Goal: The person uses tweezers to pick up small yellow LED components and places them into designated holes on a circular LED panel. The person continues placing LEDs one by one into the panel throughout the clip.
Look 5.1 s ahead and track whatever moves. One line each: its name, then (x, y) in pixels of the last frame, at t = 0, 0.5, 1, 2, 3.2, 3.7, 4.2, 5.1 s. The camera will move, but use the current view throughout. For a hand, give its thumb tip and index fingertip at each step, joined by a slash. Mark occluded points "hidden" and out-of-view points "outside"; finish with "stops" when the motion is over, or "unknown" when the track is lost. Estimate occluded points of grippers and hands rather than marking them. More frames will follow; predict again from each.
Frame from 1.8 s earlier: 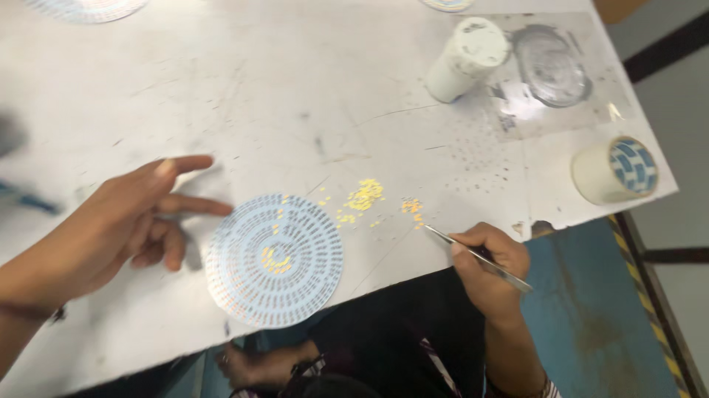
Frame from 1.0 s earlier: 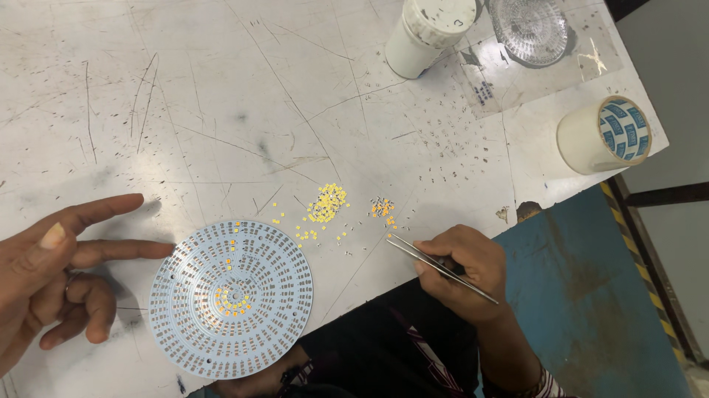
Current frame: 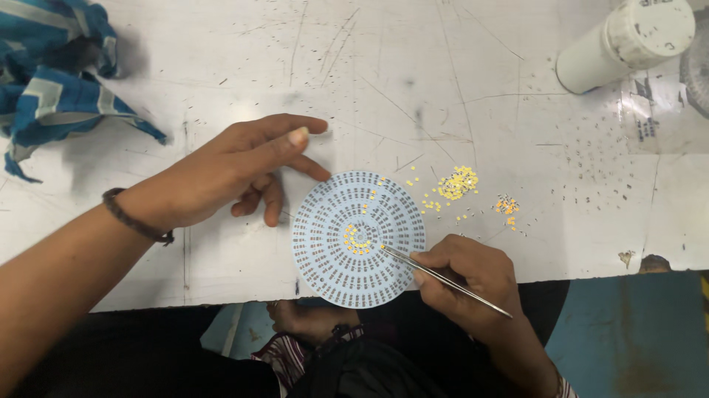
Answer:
metal tweezers: (446, 281) (428, 296) (489, 295) (563, 294) (443, 284) (527, 298) (515, 296) (517, 276)
left hand: (301, 134)/(325, 125) (304, 142)/(328, 128) (307, 141)/(322, 134) (269, 141)/(279, 141) (323, 151)/(343, 134) (295, 125)/(322, 124) (277, 119)/(314, 116) (289, 139)/(296, 144)
right hand: (417, 279)/(419, 259) (402, 283)/(408, 268) (462, 277)/(469, 264) (537, 274)/(545, 261) (413, 280)/(415, 259) (512, 296)/(496, 278) (513, 296)/(490, 290) (494, 261)/(501, 250)

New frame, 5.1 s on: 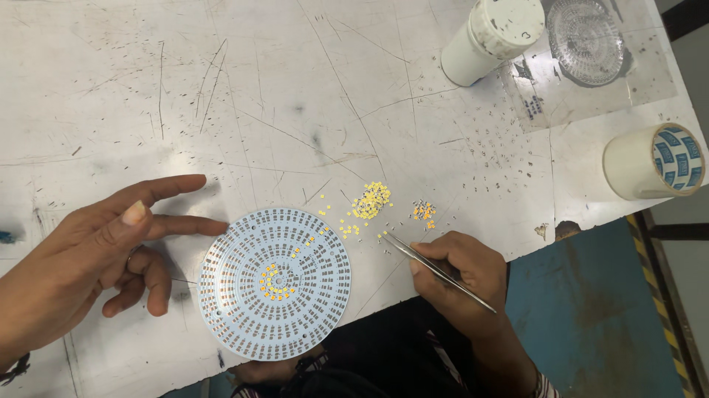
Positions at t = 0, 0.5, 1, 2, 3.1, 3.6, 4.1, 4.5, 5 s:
metal tweezers: (439, 271) (360, 318) (352, 311) (398, 253) (397, 251) (388, 278) (369, 273) (371, 273) (450, 257)
left hand: (159, 194)/(185, 189) (142, 203)/(193, 175) (138, 203)/(193, 173) (149, 196)/(200, 180) (149, 200)/(204, 179) (152, 202)/(205, 170) (154, 213)/(209, 175) (153, 214)/(210, 172) (175, 210)/(211, 182)
right hand: (414, 261)/(419, 249) (330, 311)/(333, 293) (321, 305)/(326, 288) (373, 245)/(377, 229) (372, 243)/(376, 227) (358, 281)/(354, 265) (346, 283)/(339, 266) (348, 286)/(338, 265) (419, 247)/(419, 238)

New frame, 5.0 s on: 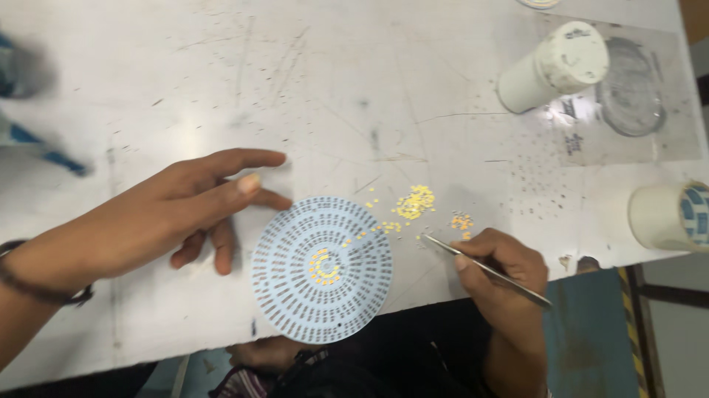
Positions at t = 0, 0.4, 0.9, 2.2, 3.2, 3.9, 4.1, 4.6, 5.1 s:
metal tweezers: (487, 270) (467, 268) (462, 264) (413, 279) (497, 280) (495, 279) stops
left hand: (260, 176)/(277, 158) (268, 177)/(270, 163) (264, 178)/(270, 159) (297, 191)/(305, 159) (244, 198)/(257, 172) (233, 201)/(244, 173) stops
right hand: (458, 256)/(458, 248) (442, 257)/(443, 245) (439, 257)/(441, 240) (384, 288)/(383, 268) (474, 264)/(479, 254) (471, 264)/(478, 249) stops

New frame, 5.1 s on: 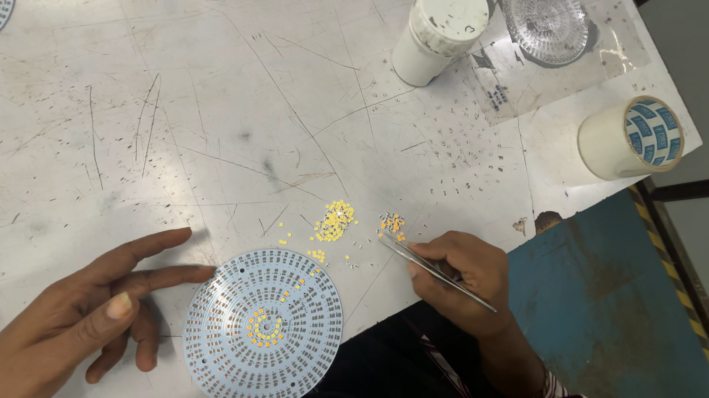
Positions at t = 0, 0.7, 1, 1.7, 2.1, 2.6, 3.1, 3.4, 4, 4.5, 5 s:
metal tweezers: (439, 273) (445, 280) (360, 357) (352, 354) (401, 331) (425, 296) (427, 293) (438, 288) (447, 266) (442, 280) (411, 251)
circular LED panel: (264, 328) (264, 328) (264, 328) (264, 328) (264, 328) (249, 316) (219, 309) (236, 304) stops
left hand: (144, 283)/(160, 241) (155, 291)/(180, 235) (130, 291)/(180, 224) (130, 300)/(184, 227) (115, 279)/(169, 219) outside/(123, 250) outside/(66, 230) outside/(81, 218) (50, 278)/(89, 212) (56, 243)/(96, 213) (85, 245)/(129, 227)
right hand: (413, 265)/(414, 245) (415, 267)/(418, 253) (329, 345)/(334, 330) (320, 344)/(320, 330) (371, 328)/(363, 311) (426, 295)/(396, 284) (427, 288)/(411, 286) (446, 289)/(425, 294) (432, 260)/(422, 253) (414, 278)/(410, 268) (387, 245)/(389, 231)

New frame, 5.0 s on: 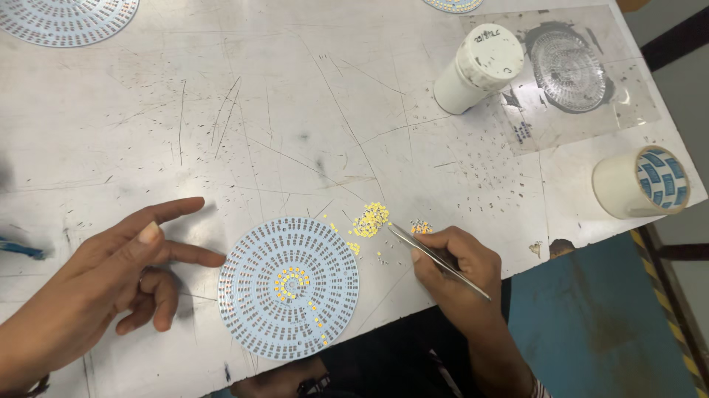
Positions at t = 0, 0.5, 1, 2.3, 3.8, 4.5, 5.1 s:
metal tweezers: (439, 260) (441, 264) (439, 258) (436, 266) (370, 297) (371, 299) (416, 271)
left hand: (163, 219)/(190, 212) (169, 219)/(185, 212) (156, 212)/(198, 191) (193, 228)/(212, 206) (204, 244)/(231, 205) (200, 245)/(232, 203) (197, 242)/(220, 200)
right hand: (417, 252)/(419, 240) (416, 254)/(421, 240) (415, 246)/(420, 234) (412, 258)/(414, 242) (347, 302)/(339, 285) (346, 307)/(341, 285) (392, 263)/(396, 243)

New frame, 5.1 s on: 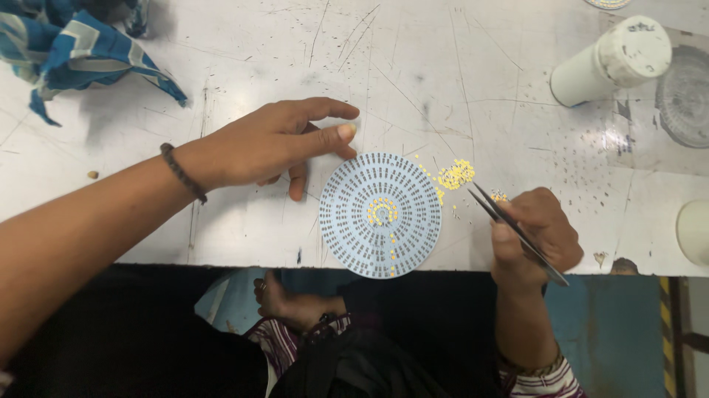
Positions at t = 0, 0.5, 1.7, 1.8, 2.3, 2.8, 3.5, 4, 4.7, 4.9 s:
metal tweezers: (517, 233) (510, 227) (554, 222) (599, 241) (563, 253) (542, 241) (538, 239) (592, 230) (506, 266) (508, 270)
circular LED panel: (381, 214) (381, 214) (381, 214) (381, 214) (393, 206) (384, 199) (377, 196) (366, 202) stops
left hand: (349, 132)/(352, 111) (341, 130)/(344, 103) (338, 136)/(348, 107) (327, 128)/(341, 105) (306, 109)/(339, 108) (285, 110)/(326, 104) (275, 114)/(314, 106) (269, 89)/(302, 103) (298, 105)/(311, 94) (308, 104)/(316, 99)
right hand: (496, 219)/(504, 204) (493, 213)/(505, 197) (546, 212)/(544, 199) (604, 233)/(588, 222) (574, 249)/(554, 267) (550, 238)/(533, 255) (550, 236)/(531, 253) (606, 229)/(589, 241) (487, 249)/(478, 242) (493, 262)/(478, 251)

